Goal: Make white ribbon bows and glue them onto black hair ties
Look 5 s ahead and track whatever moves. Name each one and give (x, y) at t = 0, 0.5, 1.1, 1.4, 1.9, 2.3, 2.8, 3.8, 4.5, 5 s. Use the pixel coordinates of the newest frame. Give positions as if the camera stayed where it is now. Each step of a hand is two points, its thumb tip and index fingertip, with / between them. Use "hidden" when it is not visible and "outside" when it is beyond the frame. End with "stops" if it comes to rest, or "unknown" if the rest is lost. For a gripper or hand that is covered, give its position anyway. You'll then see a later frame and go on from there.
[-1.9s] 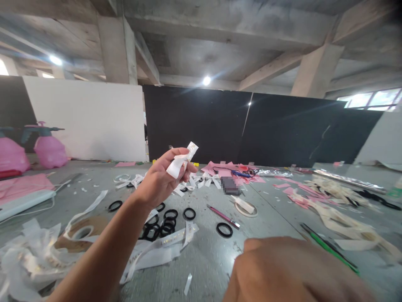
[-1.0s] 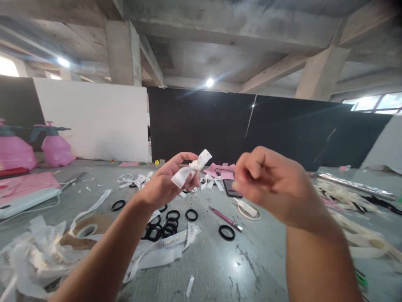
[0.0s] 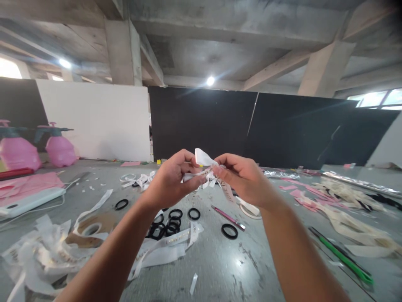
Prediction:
white ribbon bow: (205, 164) (198, 171) (197, 167) (197, 165) (189, 167) (189, 169) (201, 168) (211, 170) (203, 175) (197, 208)
left hand: (207, 181)/(198, 169) (208, 186)/(206, 184) (205, 167)/(202, 175) (202, 161)/(203, 164) (188, 151)/(194, 159) (193, 153)/(198, 160) (203, 164)/(204, 173) (210, 178)/(206, 190) (207, 175)/(207, 181) (203, 205)/(201, 211)
right hand: (211, 167)/(211, 173) (205, 167)/(206, 168) (204, 166)/(202, 166) (207, 165)/(202, 159) (196, 175)/(197, 179) (192, 174)/(191, 176) (198, 168)/(200, 174) (206, 171)/(209, 181) (201, 179)/(203, 174) (206, 209)/(202, 208)

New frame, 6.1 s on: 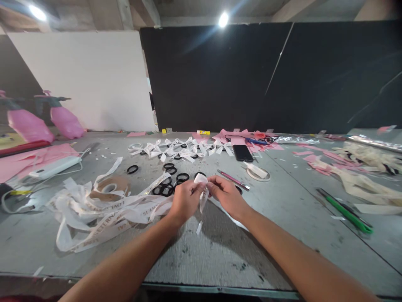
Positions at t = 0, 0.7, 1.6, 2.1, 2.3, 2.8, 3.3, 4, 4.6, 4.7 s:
white ribbon bow: (202, 186) (202, 180) (211, 184) (205, 178) (200, 184) (209, 184) (208, 187) (204, 185) (206, 188) (203, 185)
left hand: (206, 185)/(205, 195) (206, 184)/(209, 197) (204, 194)/(206, 198) (206, 188)/(209, 194) (207, 185)/(210, 186) (202, 177)/(208, 175) (204, 185)/(206, 177) (207, 185)/(203, 194) (204, 189)/(200, 196) (204, 188)/(200, 196)
right hand: (206, 183)/(202, 185) (206, 182)/(204, 184) (208, 188)/(208, 191) (208, 184)/(206, 181) (207, 184)/(205, 184) (202, 188)/(203, 189) (205, 186)/(208, 194) (205, 194)/(203, 200) (204, 185)/(207, 193) (204, 187)/(207, 194)

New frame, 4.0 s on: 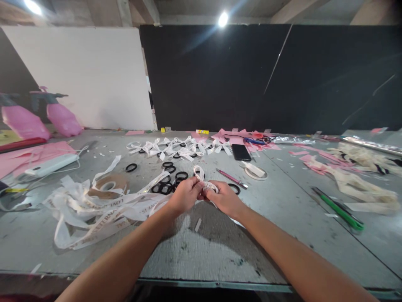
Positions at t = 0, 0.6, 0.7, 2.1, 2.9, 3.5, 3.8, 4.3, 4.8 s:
white ribbon bow: (203, 183) (204, 185) (202, 183) (207, 185) (206, 183) (206, 177) (213, 182) (219, 176) (206, 181)
left hand: (206, 183)/(202, 192) (203, 186)/(199, 194) (203, 185)/(199, 193) (205, 183)/(204, 179) (205, 179)/(204, 182) (208, 180)/(214, 187) (199, 194)/(210, 175) (209, 188)/(209, 194) (206, 186)/(205, 199)
right hand: (203, 191)/(202, 197) (203, 183)/(205, 191) (202, 185)/(206, 192) (207, 180)/(206, 185) (208, 180)/(205, 181) (206, 181)/(204, 174) (208, 178)/(208, 189) (217, 174)/(220, 186) (206, 184)/(204, 188)

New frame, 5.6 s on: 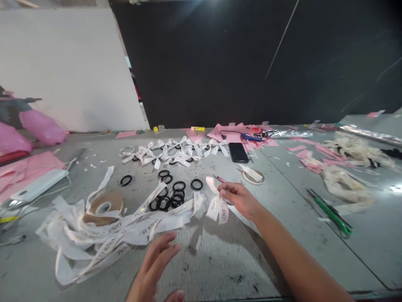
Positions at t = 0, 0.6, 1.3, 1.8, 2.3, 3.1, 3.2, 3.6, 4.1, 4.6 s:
white ribbon bow: (217, 200) (224, 245) stops
small white glue bottle with yellow label: (252, 174) (252, 174) (244, 176) (242, 181) (239, 182) (240, 182) (241, 182) (248, 180) (241, 178) (239, 181)
left hand: (175, 288)/(178, 248) (224, 238)/(222, 233) (234, 230)/(233, 209) (233, 232)/(234, 210) unknown
right hand: (218, 192)/(218, 194) (233, 180)/(235, 180) (246, 177)/(246, 170) (242, 180)/(239, 177) (236, 181)/(236, 180) (236, 179)/(238, 182) (237, 179)/(240, 182) (242, 173)/(247, 178) (241, 177)/(239, 175) (237, 178)/(239, 179)

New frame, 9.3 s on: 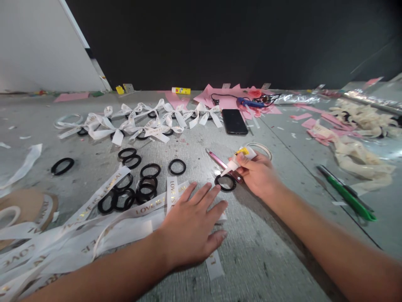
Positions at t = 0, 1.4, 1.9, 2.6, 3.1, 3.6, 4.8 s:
small white glue bottle with yellow label: (240, 159) (239, 158) (239, 158) (239, 159) (240, 158) hidden (260, 149)
black hair tie: (225, 182) (225, 182) (225, 182) (225, 182) (232, 178) (226, 180) (237, 176)

